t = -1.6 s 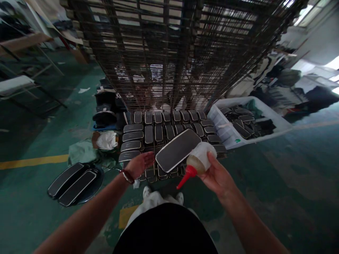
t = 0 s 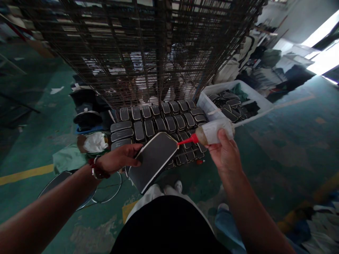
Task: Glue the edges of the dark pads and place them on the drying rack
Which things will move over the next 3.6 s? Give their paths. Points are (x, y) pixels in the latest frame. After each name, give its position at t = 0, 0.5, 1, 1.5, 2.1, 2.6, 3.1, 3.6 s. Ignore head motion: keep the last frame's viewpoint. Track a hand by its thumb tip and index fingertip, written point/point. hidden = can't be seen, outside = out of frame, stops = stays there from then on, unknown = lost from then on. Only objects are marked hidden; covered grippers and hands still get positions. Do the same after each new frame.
glue bottle with red nozzle: (212, 133) (210, 139) (204, 149) (200, 159) (197, 164) (178, 160) (201, 141) (201, 149)
dark pad with white edging: (153, 162) (155, 161) (155, 162) (154, 161) (149, 153) (143, 147) (171, 158) (171, 157)
left hand: (142, 167)/(153, 150) (147, 163)/(156, 151) (149, 160)/(155, 149) (149, 157)/(157, 147) (144, 148)/(150, 140) (137, 149)/(139, 141) (167, 164)/(170, 153) (167, 162)/(170, 152)
right hand: (221, 129)/(218, 128) (219, 134)/(216, 132) (212, 146)/(209, 144) (206, 162)/(207, 148) (202, 168)/(206, 147) (186, 155)/(179, 155) (207, 138)/(206, 136) (204, 148)/(204, 141)

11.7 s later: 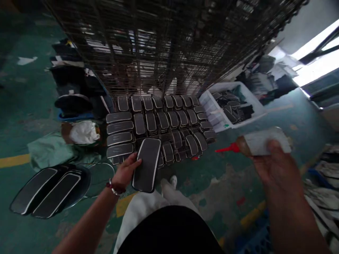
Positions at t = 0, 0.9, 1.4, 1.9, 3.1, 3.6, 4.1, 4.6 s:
glue bottle with red nozzle: (261, 143) (301, 134) (282, 132) (281, 135) (272, 142) (267, 154) (264, 171) (259, 169)
dark pad with white edging: (147, 164) (210, 187) (209, 188) (206, 182) (203, 174) (194, 176) (185, 170) (173, 155)
left hand: (145, 160)/(144, 155) (205, 180)/(209, 171) (200, 181)/(205, 174) (195, 174)/(203, 165) (197, 166)/(195, 156) (192, 161)/(188, 152) (179, 155)/(180, 149) (164, 145)/(165, 136)
right hand: (265, 139)/(266, 135) (327, 132)/(300, 127) (300, 129)/(279, 123) (300, 133)/(280, 128) (295, 138)/(275, 135) (286, 154)/(268, 146) (282, 175)/(266, 157) (277, 175)/(265, 150)

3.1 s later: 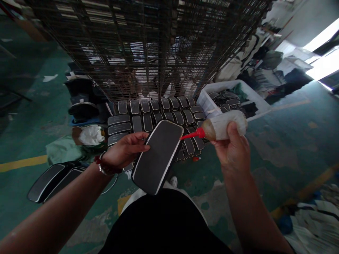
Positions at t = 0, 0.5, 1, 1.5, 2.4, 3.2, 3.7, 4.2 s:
glue bottle with red nozzle: (221, 127) (213, 137) (203, 149) (199, 148) (197, 142) (198, 134) (219, 138) (173, 155)
dark pad with white edging: (158, 156) (154, 159) (150, 156) (143, 145) (149, 136) (135, 133) (144, 136) (163, 135)
left hand: (152, 149)/(153, 141) (151, 146)/(151, 139) (145, 142)/(146, 138) (135, 135)/(136, 128) (134, 139)/(134, 131) (130, 141)/(124, 140) (142, 142)/(137, 142) (162, 143)/(164, 144)
right hand: (234, 121)/(226, 121) (222, 134)/(216, 131) (210, 151)/(208, 138) (206, 150)/(208, 133) (203, 145)/(205, 130) (210, 130)/(201, 127) (232, 136)/(222, 131) (182, 151)/(177, 146)

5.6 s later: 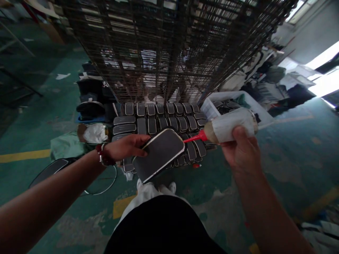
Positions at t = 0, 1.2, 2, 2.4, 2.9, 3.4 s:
glue bottle with red nozzle: (228, 126) (211, 138) (199, 155) (197, 158) (187, 148) (190, 133)
dark pad with white edging: (158, 155) (157, 156) (153, 153) (150, 148) (150, 143) (163, 152)
left hand: (147, 143)/(151, 134) (152, 151)/(159, 143) (150, 146)/(155, 139) (145, 141)/(150, 134) (145, 139)/(145, 133) (157, 152)/(163, 139)
right hand: (238, 126)/(237, 123) (221, 136)/(217, 131) (204, 160)/(207, 142) (203, 162)/(206, 144) (197, 143)/(190, 141) (194, 134)/(196, 127)

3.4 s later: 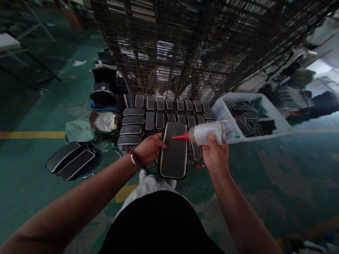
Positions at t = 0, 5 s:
glue bottle with red nozzle: (205, 134) (177, 149)
dark pad with white edging: (174, 150) (167, 139)
dark pad with white edging: (63, 156) (90, 163)
left hand: (168, 149)/(175, 137) (84, 147)/(88, 144)
right hand: (210, 135)/(212, 128) (179, 144)/(180, 147)

